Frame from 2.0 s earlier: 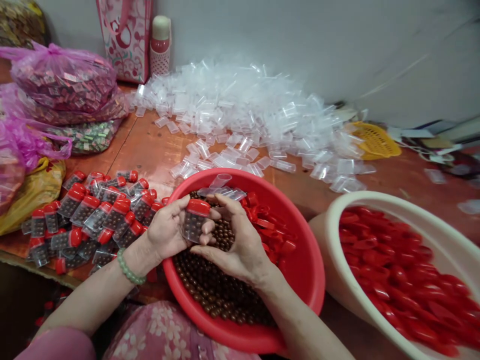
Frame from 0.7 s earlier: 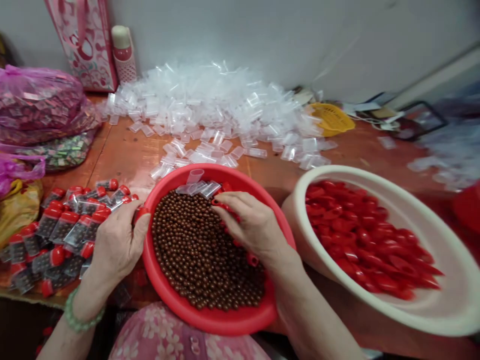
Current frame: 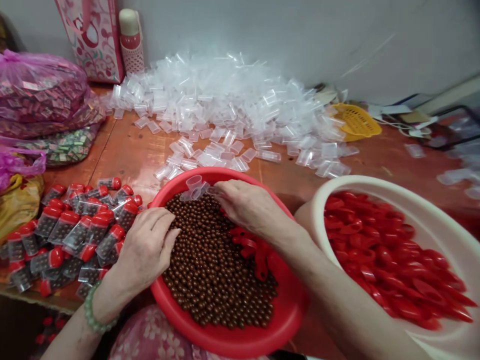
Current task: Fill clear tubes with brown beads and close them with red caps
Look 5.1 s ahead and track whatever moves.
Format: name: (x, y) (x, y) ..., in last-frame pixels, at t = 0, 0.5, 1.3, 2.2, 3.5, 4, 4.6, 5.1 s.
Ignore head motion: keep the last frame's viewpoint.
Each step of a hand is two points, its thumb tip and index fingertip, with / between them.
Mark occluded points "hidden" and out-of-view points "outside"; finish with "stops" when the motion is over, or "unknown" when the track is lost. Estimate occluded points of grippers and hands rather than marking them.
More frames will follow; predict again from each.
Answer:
clear plastic tube: (214, 192) (192, 234) (183, 222) (183, 252) (187, 242) (184, 227) (191, 234) (187, 219)
red cap: hidden hidden hidden hidden hidden hidden (225, 209) (217, 197)
red basin of brown beads: (229, 262) (229, 257) (232, 259) (223, 253) (225, 257) stops
left hand: (174, 230)/(179, 219) (181, 236)/(181, 240) (179, 240)/(185, 246) (169, 230)/(179, 211) (202, 250)/(207, 239) (198, 236)/(197, 231) (206, 235)/(207, 227) (200, 230)/(201, 217)
right hand: (217, 198)/(210, 194) (190, 242)/(184, 233) (183, 224)/(180, 209) (185, 263)/(163, 247) (197, 255)/(193, 236) (213, 246)/(224, 245) (230, 213)/(230, 206) (211, 201)/(217, 194)

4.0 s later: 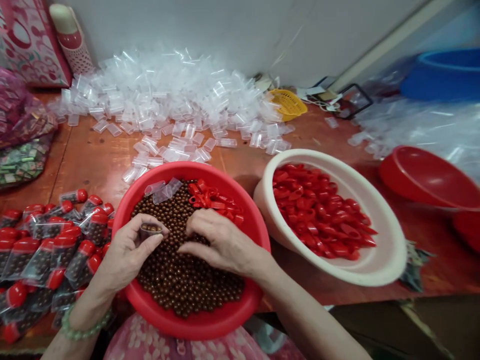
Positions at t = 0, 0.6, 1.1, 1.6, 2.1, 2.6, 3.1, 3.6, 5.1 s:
clear plastic tube: (150, 232) (157, 237) (153, 222) (149, 221) (150, 228) (148, 236) (150, 232) (148, 230) (177, 198)
red cap: hidden (193, 203) (184, 194) (167, 207) (151, 214) (151, 217) (153, 219) (152, 215) (183, 184)
left hand: (164, 237)/(164, 233) (170, 235)/(171, 227) (166, 231)/(166, 218) (164, 231)/(165, 215) (165, 238)/(170, 223) (152, 222)/(164, 227) (151, 209)/(162, 227) (133, 191)/(164, 223) (139, 198)/(158, 209)
right hand: (181, 243)/(191, 239) (197, 206)/(198, 199) (180, 199)/(184, 191) (170, 210)/(161, 202) (162, 218)/(148, 213) (164, 221)/(158, 225) (160, 226)/(154, 218) (152, 210)/(145, 196) (163, 216)/(166, 177)

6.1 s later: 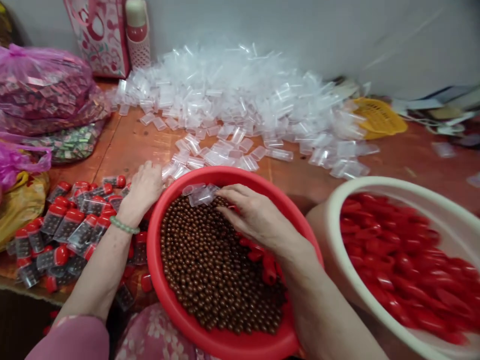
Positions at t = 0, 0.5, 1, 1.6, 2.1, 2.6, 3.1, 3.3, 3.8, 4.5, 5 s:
clear plastic tube: (202, 197) (197, 204) (183, 205) hidden hidden (198, 247) (206, 242) (205, 238) (212, 241) (202, 237) (206, 243)
red cap: hidden hidden hidden hidden hidden hidden hidden hidden (266, 245) (256, 236) (237, 234)
red basin of brown beads: (234, 264) (234, 264) (235, 258) (233, 255) (235, 253) (233, 260) stops
left hand: (161, 179)/(158, 178) (169, 187)/(168, 182) (165, 213)/(176, 192) (164, 212)/(178, 192) (164, 213)/(179, 191) (186, 248)/(193, 208) (214, 254)/(219, 226) (213, 249)/(216, 224) (216, 253)/(214, 243) (217, 246)/(217, 239) (229, 254)/(216, 248)
right hand: (219, 204)/(211, 196) (198, 206)/(194, 202) (175, 214)/(173, 202) (213, 242)/(210, 241) (199, 263)/(183, 249) (201, 259)/(193, 227) (215, 254)/(204, 230) (215, 251)/(216, 245) (262, 238)/(255, 232) (256, 234)/(258, 224) (252, 223)/(253, 218)

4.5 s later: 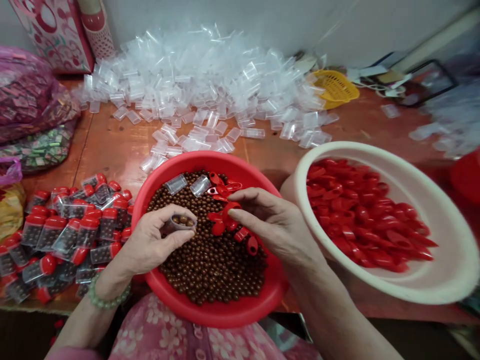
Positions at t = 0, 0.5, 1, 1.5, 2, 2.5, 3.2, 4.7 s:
clear plastic tube: (180, 223) (184, 228) (187, 234) (186, 230) stops
red cap: (229, 213) (211, 214) (207, 237) (204, 229) (189, 218) (202, 217) (193, 219) (191, 219)
left hand: (195, 229)/(195, 222) (207, 234)/(196, 231) (207, 243)/(193, 239) (205, 244)/(193, 235) (203, 249)/(201, 233) (201, 242)/(193, 236) (199, 241)/(201, 230) (201, 244)/(198, 240)
right hand: (229, 211)/(230, 202) (222, 202)/(224, 197) (200, 225)/(195, 227) (205, 229)/(201, 218) (189, 223)/(184, 211) (205, 223)/(193, 213) (195, 227)/(184, 213) (192, 223)/(185, 216)

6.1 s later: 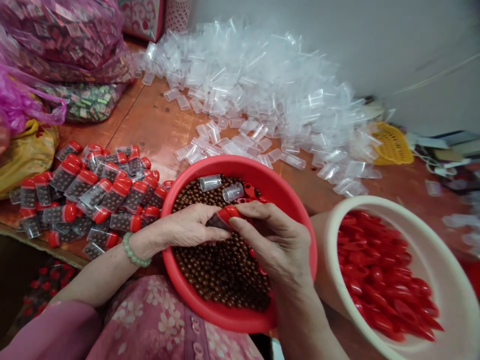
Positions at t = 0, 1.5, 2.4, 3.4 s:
clear plastic tube: (218, 221) (212, 215) (207, 229) hidden
red cap: (229, 213) (219, 207) (208, 211) hidden
left hand: (231, 238)/(228, 237) (241, 231)/(234, 231) (202, 207)/(207, 218) (93, 221)/(51, 201)
right hand: (231, 219)/(230, 215) (203, 226)/(218, 194) (197, 225)/(203, 198) (144, 228)/(123, 181)

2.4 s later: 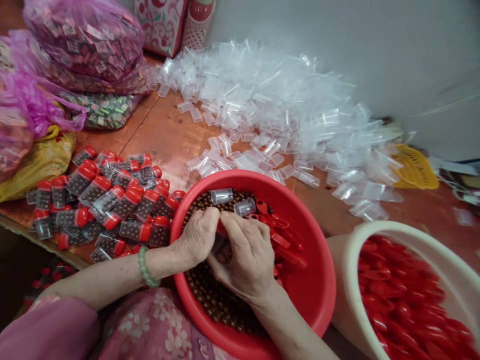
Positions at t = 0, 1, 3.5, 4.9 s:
bunch of filled capped tubes: hidden (112, 228) (22, 299) hidden
bunch of filled capped tubes: hidden hidden (106, 184) (98, 192)
left hand: (216, 221)/(221, 232) (105, 225)/(67, 203) (36, 312)/(30, 291) (106, 211)/(83, 184)
right hand: (211, 240)/(220, 213) (154, 237)/(137, 188) (27, 330)/outside unknown

